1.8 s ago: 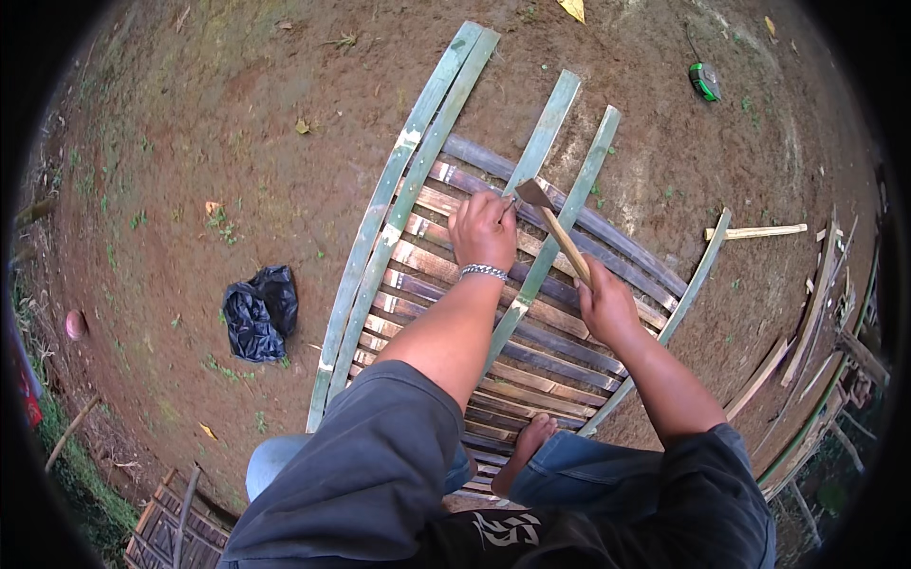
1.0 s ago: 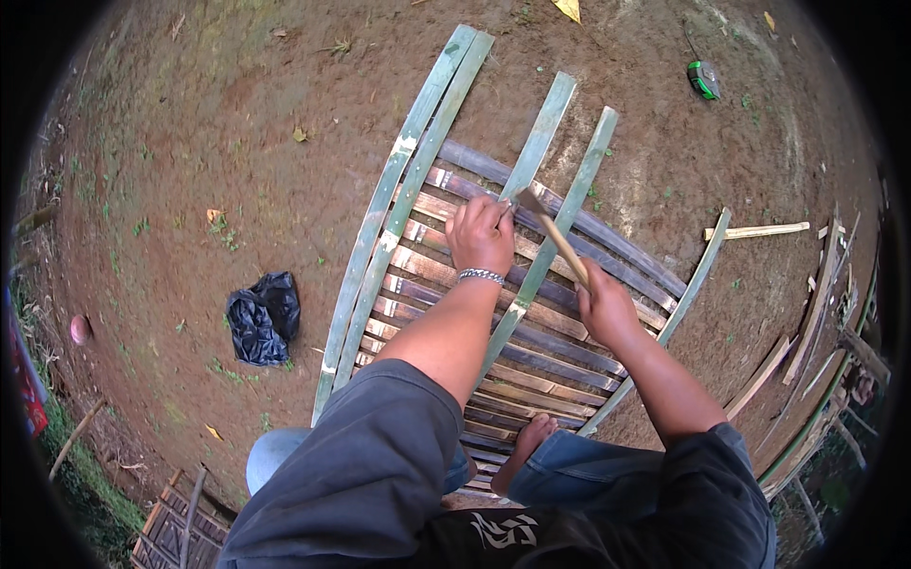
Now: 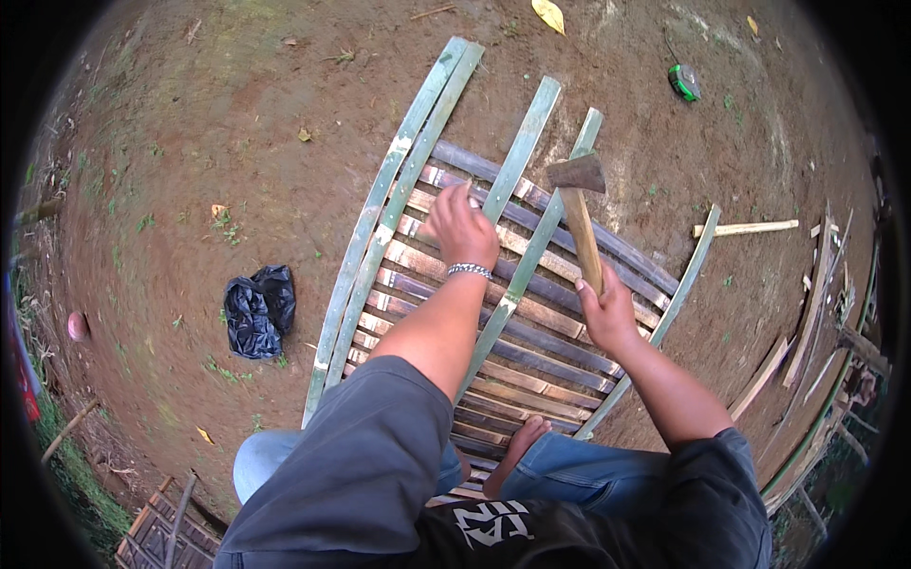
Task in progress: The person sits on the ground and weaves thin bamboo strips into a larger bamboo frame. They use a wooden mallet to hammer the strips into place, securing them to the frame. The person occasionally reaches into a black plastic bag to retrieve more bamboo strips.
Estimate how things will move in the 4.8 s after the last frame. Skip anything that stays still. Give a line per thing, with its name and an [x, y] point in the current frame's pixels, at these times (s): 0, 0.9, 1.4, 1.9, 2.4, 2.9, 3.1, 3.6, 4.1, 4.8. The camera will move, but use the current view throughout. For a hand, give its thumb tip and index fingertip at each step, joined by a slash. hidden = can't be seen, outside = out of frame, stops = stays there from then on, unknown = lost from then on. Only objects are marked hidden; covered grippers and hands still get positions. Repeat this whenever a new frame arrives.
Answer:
wooden-handled hatchet: [579, 223] [557, 223] [550, 226] [575, 239] [547, 227] [566, 233] [601, 245] [632, 269] [578, 304] [586, 301]
right hand: [580, 283]/[590, 254] [574, 274]/[571, 239] [573, 273]/[572, 241] [574, 278]/[574, 245] [573, 275]/[571, 247] [589, 289]/[590, 256] [625, 301]/[625, 270] [634, 338]/[642, 312] [576, 372]/[586, 352] [582, 367]/[591, 350]

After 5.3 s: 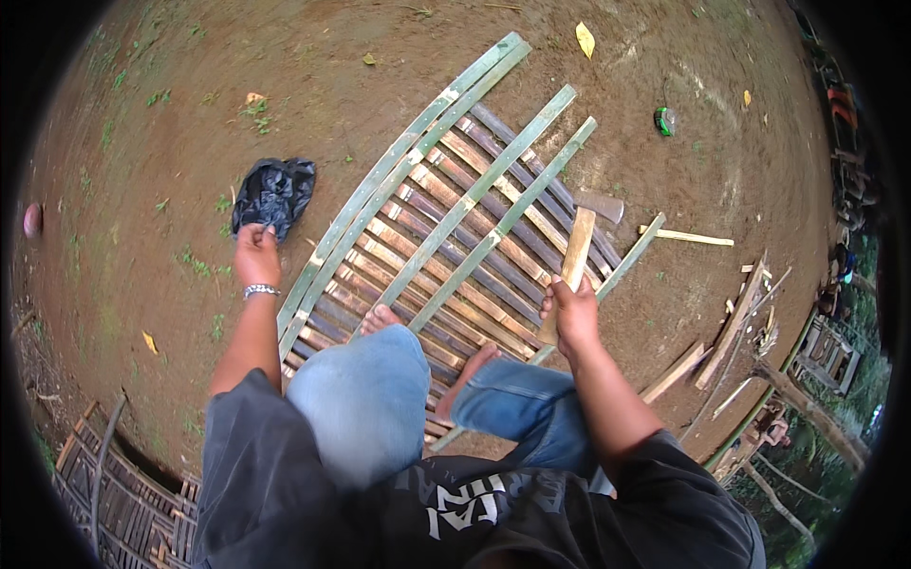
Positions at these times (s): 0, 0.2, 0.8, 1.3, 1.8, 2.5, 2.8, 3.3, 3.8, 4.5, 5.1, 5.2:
wooden-handled hatchet: [578, 250] [621, 282] [683, 351] [718, 201] [714, 233] [638, 116] [661, 130] [653, 151] [686, 178] [681, 232] [710, 261] [710, 262]
left hand: [268, 228]/[264, 229] [283, 303]/[276, 305] [281, 462]/[276, 462] [430, 463]/[422, 467] [495, 482]/[489, 484] [540, 357]/[533, 356] [585, 323]/[580, 325] [535, 345]/[540, 353] [563, 329]/[558, 336] [525, 466]/[526, 470] [535, 452]/[537, 456] [536, 453]/[537, 458]
right hand: [553, 277]/[558, 276] [594, 314]/[599, 315] [689, 406]/[693, 394] [730, 251]/[730, 239] [738, 282]/[740, 267] [685, 145]/[671, 121] [695, 166]/[693, 156] [694, 188]/[689, 174] [709, 217]/[709, 207] [707, 283]/[710, 267] [726, 302]/[730, 281] [725, 303]/[730, 284]

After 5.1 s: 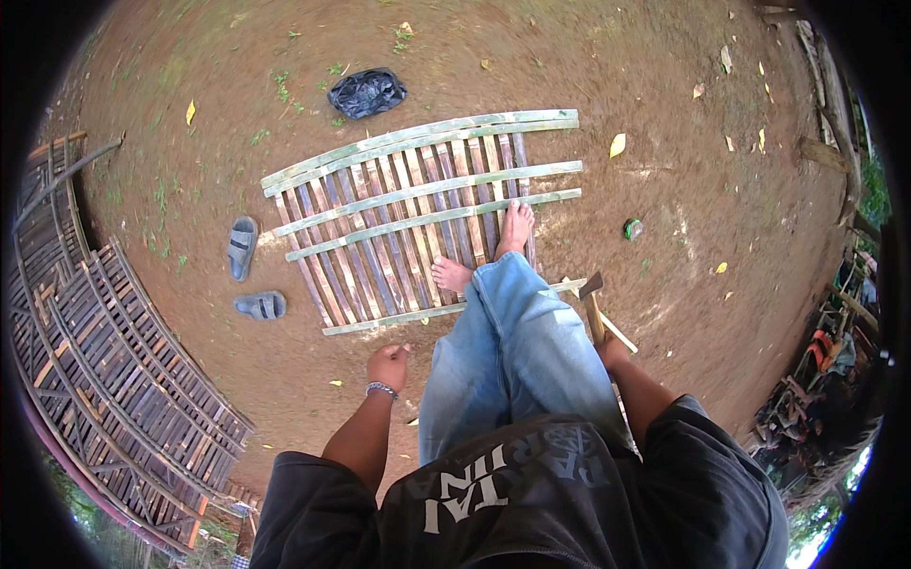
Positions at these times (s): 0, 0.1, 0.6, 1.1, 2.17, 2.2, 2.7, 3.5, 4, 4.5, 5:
wooden-handled hatchet: [594, 314] [594, 317] [593, 290] [593, 315] [547, 338] [548, 332] [549, 235] [531, 203] [520, 205] stops
left hand: [406, 346]/[404, 355] [407, 345]/[404, 354] [422, 289]/[416, 303] [446, 274]/[439, 284] [391, 236]/[392, 231] [401, 231]/[402, 226] [478, 185]/[477, 181] [492, 179]/[491, 178] stops
right hand: [589, 345]/[602, 340] [588, 348]/[601, 343] [593, 324]/[598, 318] [582, 343]/[587, 341] [532, 366]/[538, 366] [534, 361]/[540, 360] [545, 263]/[552, 254] [524, 230]/[532, 222] stops

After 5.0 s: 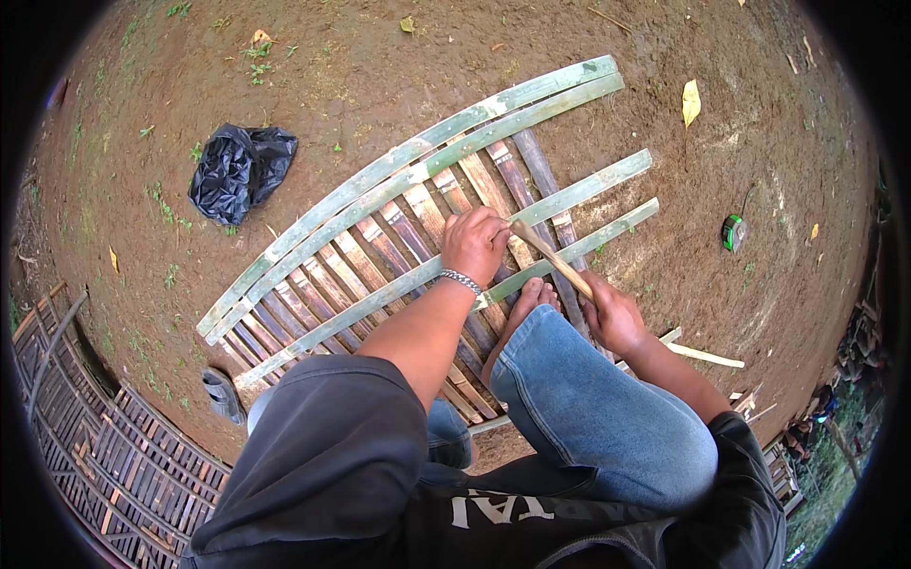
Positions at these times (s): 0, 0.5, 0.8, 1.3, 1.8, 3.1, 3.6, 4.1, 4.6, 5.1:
wooden-handled hatchet: [552, 257] [567, 254] [562, 258] [557, 257] [552, 258] [551, 260] [553, 245] [571, 246] [579, 243] [582, 235]
left hand: [504, 232]/[502, 230] [505, 234]/[504, 230] [506, 234]/[503, 231] [504, 232]/[502, 231] [442, 211]/[403, 151] [440, 242]/[406, 152] unknown
right hand: [587, 305]/[582, 274] [591, 302]/[589, 272] [586, 307]/[583, 275] [586, 302]/[581, 270] [578, 302]/[573, 269] [569, 303]/[570, 273] [577, 293]/[576, 264] [591, 294]/[591, 266] [590, 294]/[595, 267] [587, 285]/[596, 257]

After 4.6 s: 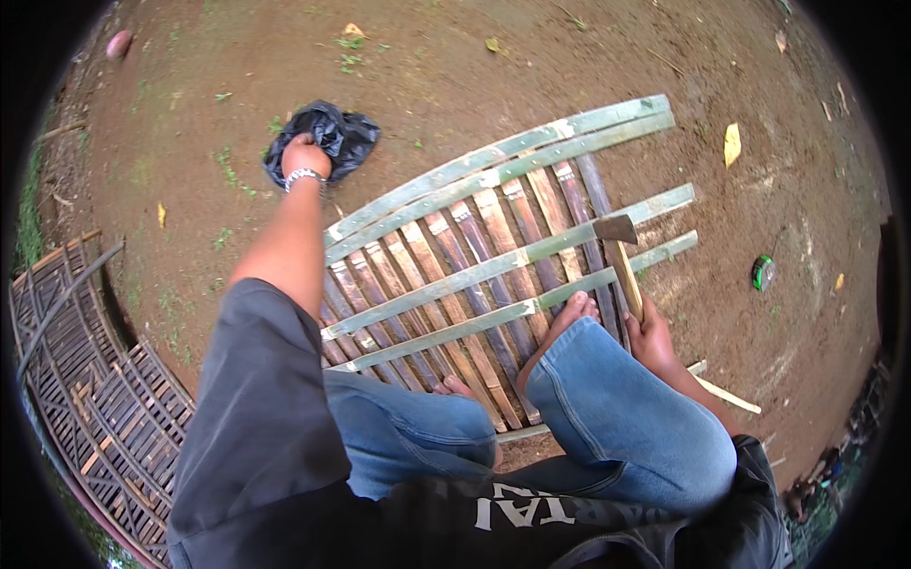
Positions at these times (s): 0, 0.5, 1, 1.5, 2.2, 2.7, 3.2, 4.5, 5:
wooden-handled hatchet: [622, 266] [626, 258] [625, 253] [618, 266] [589, 279] [580, 277] [578, 277] [594, 265] [576, 266]
left hand: [314, 142]/[314, 141] [318, 151]/[312, 144] [518, 247]/[519, 247] [529, 263]/[529, 258] [534, 252]/[533, 249] [532, 256]/[532, 252] [532, 256]/[533, 253] [516, 304]/[499, 241] unknown
right hand: [627, 315]/[634, 291] [626, 305]/[636, 280] [621, 301]/[630, 277] [615, 314]/[625, 291] [602, 327]/[605, 303] [611, 312]/[607, 283] [612, 313]/[608, 286] [613, 302]/[611, 272] [610, 306]/[604, 282]

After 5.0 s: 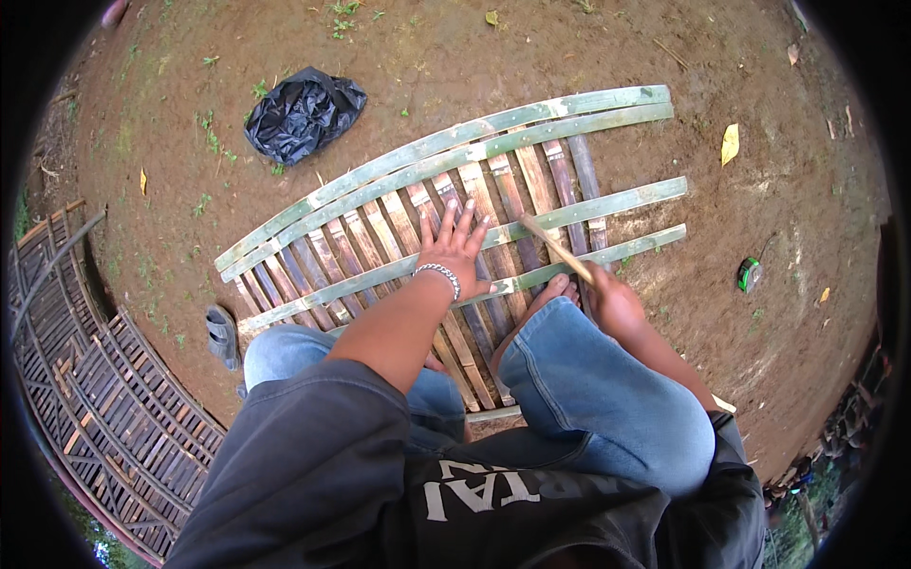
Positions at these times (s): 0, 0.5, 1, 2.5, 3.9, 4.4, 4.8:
wooden-handled hatchet: [559, 249] [568, 260] [566, 259] [604, 225] [605, 226] [566, 253] [544, 262]
right hand: [592, 292]/[587, 267] [591, 300]/[590, 272] [597, 302]/[594, 279] [603, 276]/[610, 254] [594, 280]/[602, 261] [579, 305]/[581, 280] [577, 301]/[571, 272]

